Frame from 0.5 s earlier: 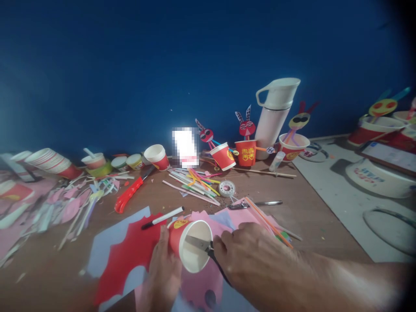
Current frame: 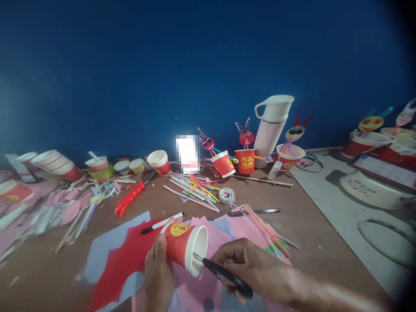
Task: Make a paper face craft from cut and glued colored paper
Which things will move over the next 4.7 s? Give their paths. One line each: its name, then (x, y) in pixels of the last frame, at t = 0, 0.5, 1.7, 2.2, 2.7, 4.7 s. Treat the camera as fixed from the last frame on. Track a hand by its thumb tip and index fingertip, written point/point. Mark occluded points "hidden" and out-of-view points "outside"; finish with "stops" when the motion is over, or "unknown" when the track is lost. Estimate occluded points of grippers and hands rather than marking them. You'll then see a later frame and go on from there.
red paper cup with yellow emblem: hidden (190, 247) (194, 252) (195, 249) (182, 238) (217, 266)
black-handled scissors: (208, 263) (210, 253) (215, 263) (216, 257) (219, 262) (213, 226)
right hand: (220, 273)/(209, 278) (227, 257)/(214, 247) (216, 280)/(224, 276) (228, 252)/(215, 245) (240, 271)/(223, 275) (230, 238)/(213, 227)

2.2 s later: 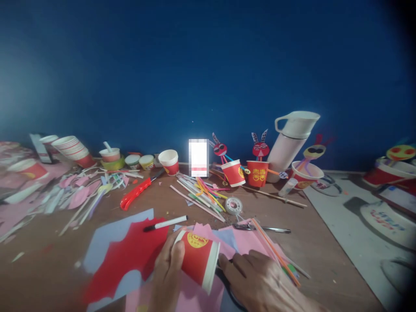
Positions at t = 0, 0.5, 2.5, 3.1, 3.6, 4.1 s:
red paper cup with yellow emblem: (197, 257) (185, 243) (221, 282) (190, 252) (191, 249) (190, 248)
black-handled scissors: (220, 270) (223, 277) (220, 237) (231, 245) (233, 269) (228, 266)
left hand: (178, 237)/(181, 227) (161, 231)/(170, 224) (207, 280)/(212, 253) (191, 266)/(184, 239) (193, 263)/(181, 230) (194, 261)/(181, 228)
right hand: (233, 267)/(219, 257) (246, 292)/(226, 292) (237, 253)/(220, 238) (249, 261)/(228, 247) (256, 282)/(240, 286) (248, 282)/(238, 287)

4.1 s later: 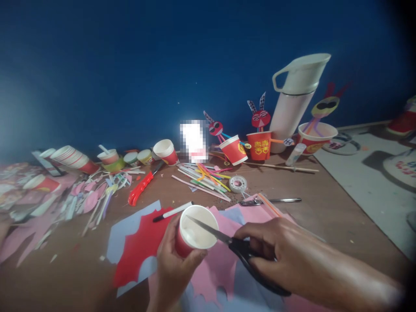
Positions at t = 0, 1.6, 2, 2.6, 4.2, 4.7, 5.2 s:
black-handled scissors: (234, 244) (213, 233) (224, 243) (225, 245) (226, 241) stops
right hand: (256, 257)/(246, 262) (231, 256)/(221, 241) (234, 258)/(220, 250) (237, 257)/(223, 251) (243, 253)/(225, 247) (226, 253)/(229, 249) (240, 256)/(224, 245)

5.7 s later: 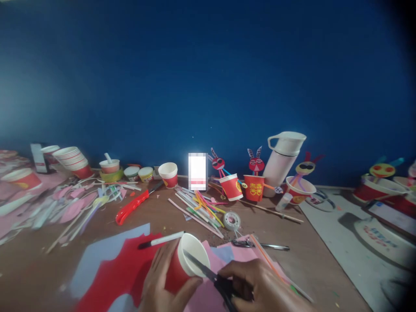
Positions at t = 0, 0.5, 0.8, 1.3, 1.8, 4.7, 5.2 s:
red paper cup with yellow emblem: (187, 263) (186, 261) (187, 261) (188, 260) (186, 259) outside (170, 263)
black-handled scissors: (218, 281) (217, 282) (217, 281) (217, 281) (217, 285) (210, 255) (236, 263)
left hand: (189, 269)/(174, 241) (188, 266)/(172, 242) (189, 267)/(173, 241) (187, 270)/(172, 241) (186, 272)/(168, 241) (182, 297)/(191, 266) (156, 277)/(157, 239)
right hand: (233, 304)/(216, 289) (232, 303)/(214, 290) (231, 304)/(213, 290) (231, 300)/(216, 291) (238, 310)/(215, 293) (224, 268)/(207, 249) (243, 276)/(237, 257)

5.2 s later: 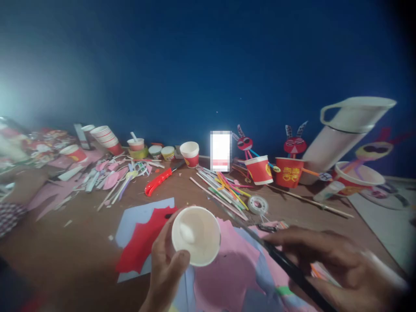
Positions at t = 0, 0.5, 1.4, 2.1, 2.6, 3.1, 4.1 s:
red paper cup with yellow emblem: (196, 236) (197, 224) (205, 229) (201, 230) (200, 227) (199, 228) (202, 232)
black-handled scissors: (268, 248) (248, 259) (238, 256) (232, 255) (227, 253) (227, 253) (224, 257)
left hand: (184, 247)/(182, 212) (188, 230)/(183, 208) (198, 234)/(188, 210) (197, 231)/(186, 210) stops
right hand: (277, 262)/(268, 242) (255, 281)/(241, 266) (255, 276)/(238, 271) (239, 275)/(227, 265) (249, 272)/(225, 245) (235, 270)/(220, 259) (229, 278)/(219, 266)

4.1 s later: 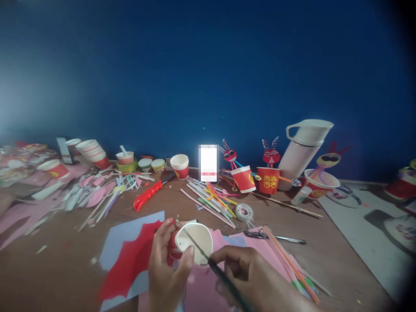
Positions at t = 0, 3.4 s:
left hand: (187, 240)/(171, 221) (196, 255)/(184, 226)

